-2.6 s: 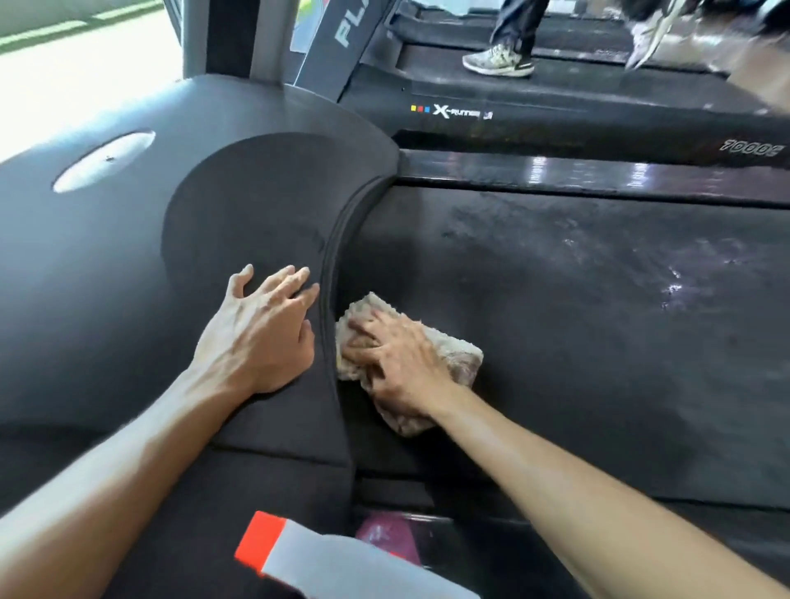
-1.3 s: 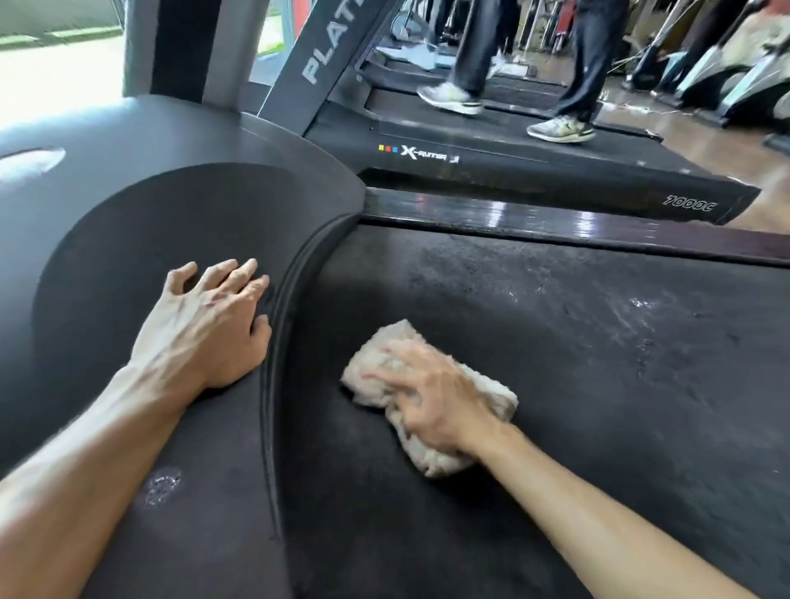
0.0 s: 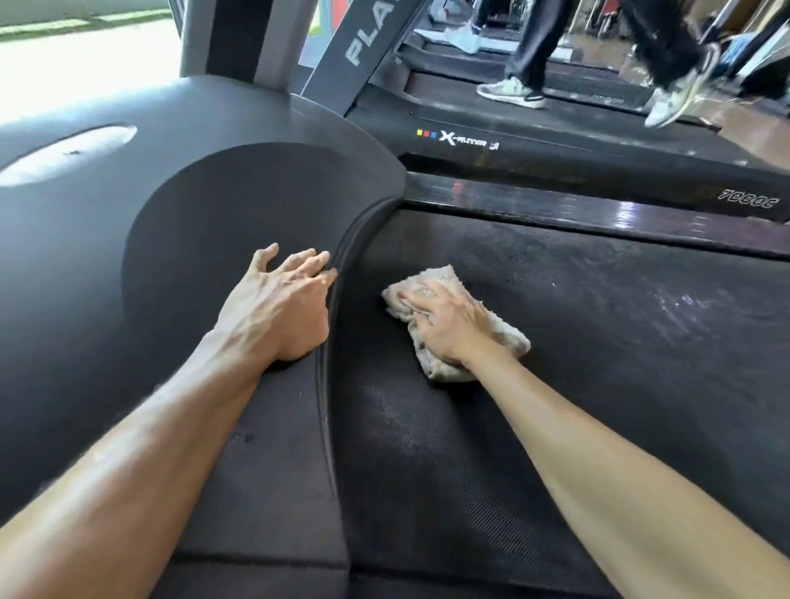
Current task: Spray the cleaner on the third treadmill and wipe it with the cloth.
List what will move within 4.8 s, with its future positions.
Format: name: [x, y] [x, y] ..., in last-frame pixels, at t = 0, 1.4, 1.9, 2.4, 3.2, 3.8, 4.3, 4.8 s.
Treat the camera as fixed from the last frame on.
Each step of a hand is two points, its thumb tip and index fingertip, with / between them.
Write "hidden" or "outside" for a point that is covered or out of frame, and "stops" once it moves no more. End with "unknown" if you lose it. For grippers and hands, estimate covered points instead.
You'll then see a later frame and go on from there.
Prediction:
off-white cleaning cloth: [453, 324] [412, 318] [428, 436] [454, 393] [454, 396] [475, 324] [461, 273] [457, 267]
left hand: [323, 291]/[336, 258] [317, 291]/[322, 247] [318, 290]/[321, 248] [318, 288]/[326, 254] [328, 295]/[346, 265] [340, 252]/[347, 224] [348, 244]/[353, 215] [353, 250]/[363, 219]
right hand: [415, 313]/[400, 293] [374, 312]/[356, 291] [401, 443]/[361, 421] [412, 379]/[394, 349] [411, 378]/[397, 352] [445, 298]/[441, 281] [429, 263]/[421, 254] [427, 261]/[417, 247]

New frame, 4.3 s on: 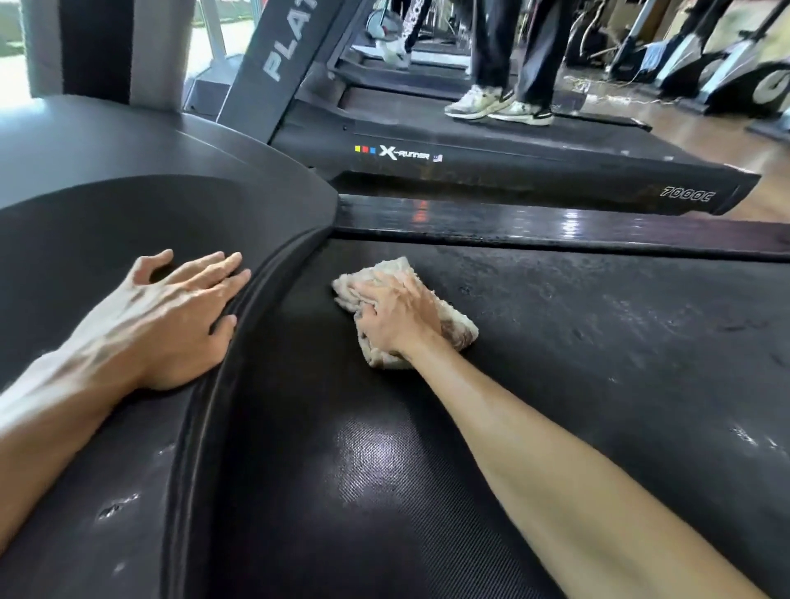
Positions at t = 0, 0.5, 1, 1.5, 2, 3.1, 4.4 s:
off-white cleaning cloth: [402, 314] [398, 307] [396, 306] [389, 300] [371, 295] [359, 329] [380, 275]
left hand: [238, 305]/[250, 262] [250, 310]/[264, 265] [246, 311]/[265, 270] [246, 310]/[263, 267] [246, 311]/[256, 261] [245, 309]/[259, 264] [244, 313]/[266, 264]
right hand: [362, 307]/[354, 295] [360, 304]/[350, 286] [362, 308]/[349, 287] [354, 301]/[338, 284] [334, 296]/[318, 280] [331, 330]/[298, 326] [354, 277]/[336, 259]

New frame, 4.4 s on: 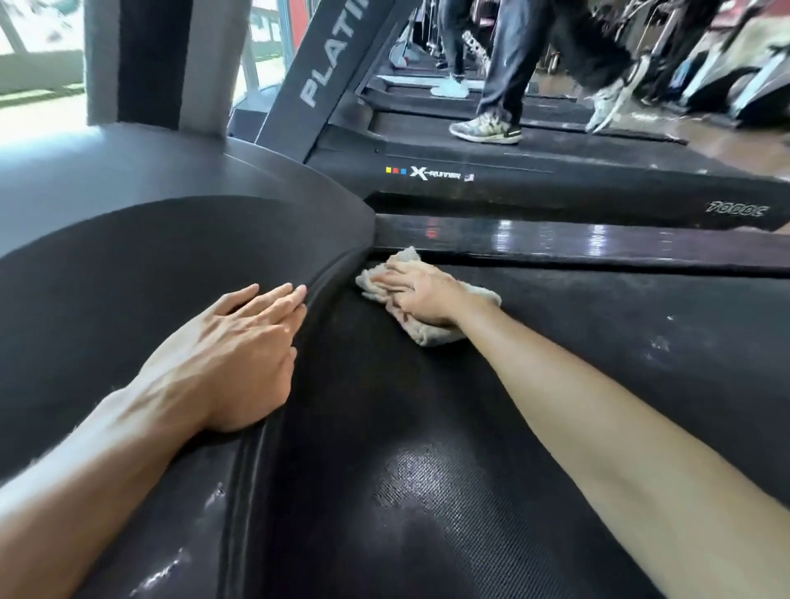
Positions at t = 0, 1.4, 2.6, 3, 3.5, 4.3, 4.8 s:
off-white cleaning cloth: [425, 296] [390, 349] [611, 388] [760, 547] outside outside outside
left hand: [297, 340]/[315, 286] [297, 338]/[316, 290] [416, 287]/[372, 230] outside outside outside/[617, 525] outside/[616, 529]
right hand: [398, 299]/[377, 280] [353, 355]/[321, 343] [573, 366]/[559, 341] [701, 512]/[665, 458] outside outside/[771, 564] outside

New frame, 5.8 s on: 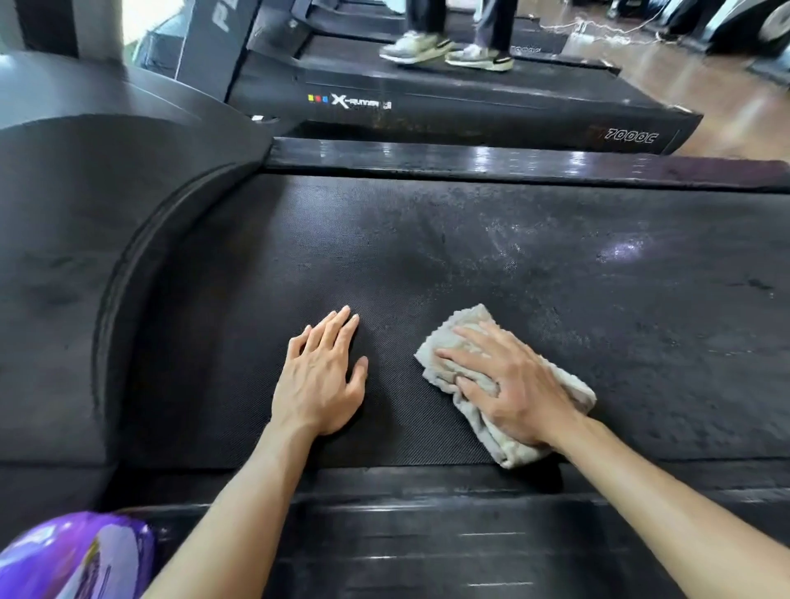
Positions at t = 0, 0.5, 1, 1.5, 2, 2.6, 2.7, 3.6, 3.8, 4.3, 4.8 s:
off-white cleaning cloth: [501, 385] [476, 385] [462, 371] [470, 368] [457, 346] [498, 317] [496, 284] [480, 263] [450, 241] [443, 227] [442, 220]
left hand: [362, 358]/[354, 315] [363, 357]/[354, 314] [363, 358]/[356, 315] [365, 359]/[357, 315] [359, 315]/[351, 278] [368, 252]/[358, 225] [368, 252]/[354, 222] stops
right hand: [462, 379]/[439, 352] [433, 376]/[416, 348] [424, 364]/[410, 333] [430, 361]/[415, 333] [425, 334]/[412, 310] [468, 305]/[453, 282] [463, 267]/[455, 250] [454, 248]/[448, 234] [423, 227]/[419, 220] [416, 214]/[418, 211] [414, 209]/[422, 203]

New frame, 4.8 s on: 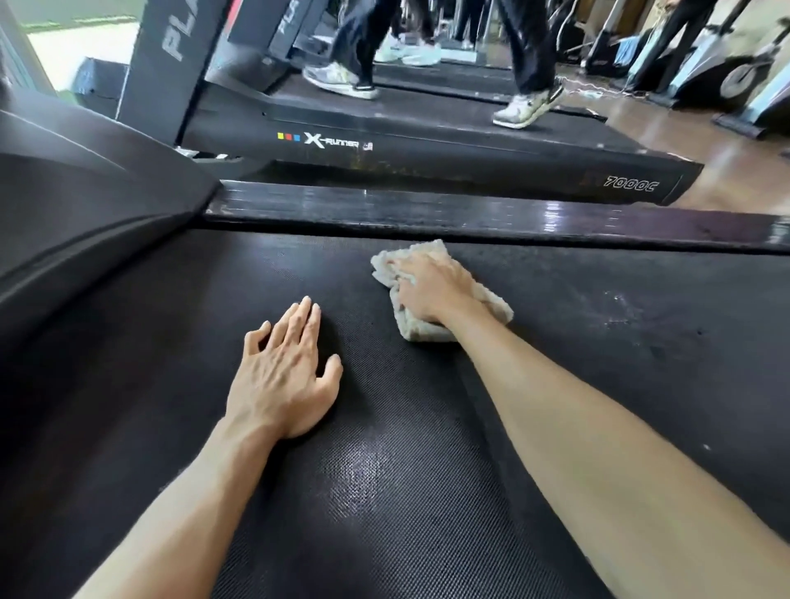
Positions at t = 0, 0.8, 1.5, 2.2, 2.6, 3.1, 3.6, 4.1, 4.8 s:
off-white cleaning cloth: [437, 293] [452, 281] [468, 271] [471, 271] [434, 273] [393, 289] [457, 326] [542, 424] outside
left hand: [336, 353]/[316, 298] [354, 343]/[310, 287] [353, 344]/[307, 287] [355, 346]/[311, 290] [352, 347]/[310, 289] [352, 347]/[310, 287] [366, 356]/[333, 292] [521, 503]/[459, 387] outside
right hand: [399, 280]/[410, 269] [422, 277]/[424, 271] [438, 261]/[448, 261] [434, 249]/[451, 267] [404, 268]/[415, 275] [366, 279]/[368, 268] [430, 313]/[432, 295] [509, 407]/[490, 377] outside

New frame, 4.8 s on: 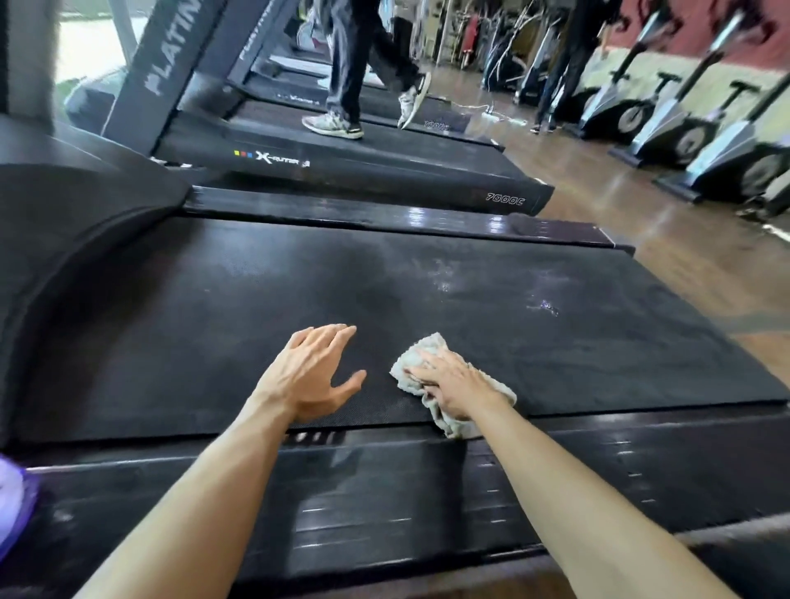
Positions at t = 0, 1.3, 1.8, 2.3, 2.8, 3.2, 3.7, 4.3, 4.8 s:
off-white cleaning cloth: [452, 385] [509, 351] [497, 356] [502, 355] [489, 351] [486, 361] [500, 367] [475, 350] [459, 327]
left hand: [364, 371]/[353, 326] [443, 340]/[426, 308] [391, 356]/[385, 327] [389, 353]/[379, 322] [386, 351]/[379, 321] stops
right hand: [433, 393]/[411, 374] [512, 344]/[497, 327] [475, 355]/[461, 335] [481, 350]/[464, 339] [461, 345]/[450, 340] [461, 361]/[445, 357] [476, 373]/[462, 369] [448, 351]/[432, 348] [427, 321]/[427, 301]

